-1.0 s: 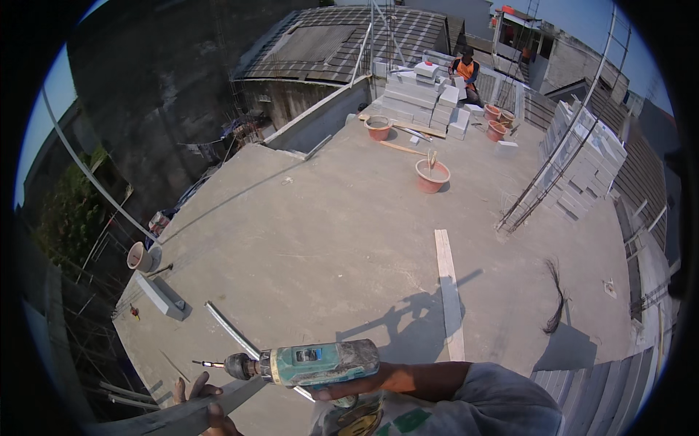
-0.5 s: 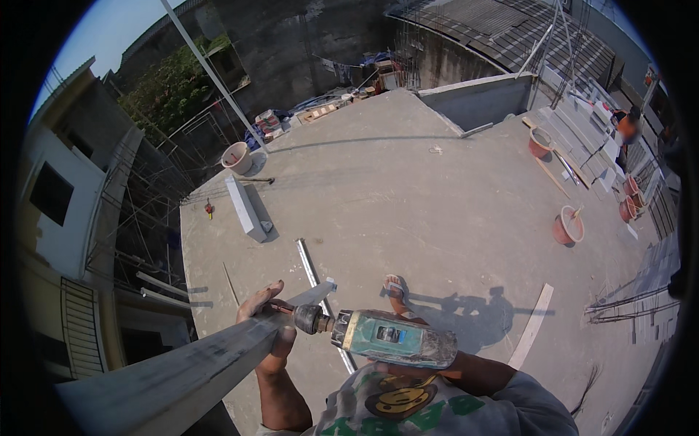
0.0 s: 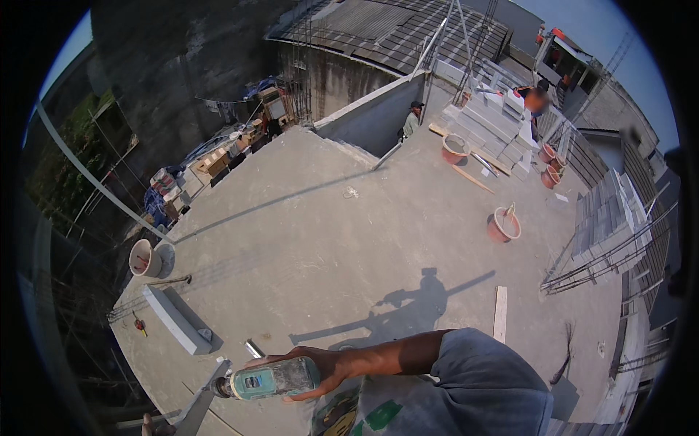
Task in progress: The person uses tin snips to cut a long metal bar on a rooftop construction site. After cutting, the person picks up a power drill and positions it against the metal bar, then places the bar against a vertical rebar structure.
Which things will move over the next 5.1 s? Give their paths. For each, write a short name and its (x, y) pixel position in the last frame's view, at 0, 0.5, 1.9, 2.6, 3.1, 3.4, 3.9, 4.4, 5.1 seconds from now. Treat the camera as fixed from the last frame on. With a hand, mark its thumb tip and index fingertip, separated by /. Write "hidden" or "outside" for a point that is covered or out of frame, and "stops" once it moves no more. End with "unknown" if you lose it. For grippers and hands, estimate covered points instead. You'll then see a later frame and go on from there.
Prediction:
teal cordless power drill: (271, 379) (280, 283) (209, 242) (199, 238) (195, 243) (195, 240) (211, 234) (198, 244) (137, 281)
long gray metal bar: (197, 412) (112, 290) (54, 214) (60, 211) (59, 212) (50, 219) (33, 246) hidden hidden
left hand: (171, 410)/(140, 392) (96, 278)/(85, 270) (67, 208)/(63, 207) (73, 212)/(69, 208) (71, 214)/(68, 211) (61, 219)/(59, 217) (35, 240)/(35, 245) unknown
right hand: (295, 400)/(253, 365) (291, 294)/(294, 288) (204, 250)/(211, 250) (196, 246)/(200, 246) (192, 252)/(196, 252) (192, 248)/(197, 247) (211, 243)/(216, 239) (197, 250)/(203, 244) (134, 287)/(138, 287)

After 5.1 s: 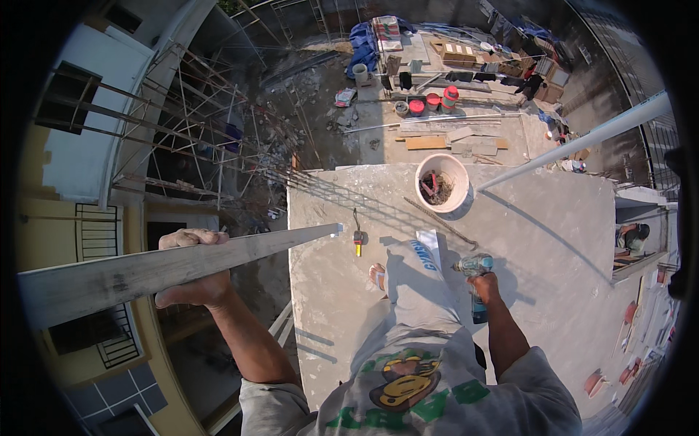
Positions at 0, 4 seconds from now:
long gray metal bar: (169, 270) (297, 152)
right hand: (469, 279)/(470, 278) (297, 170)/(293, 153)

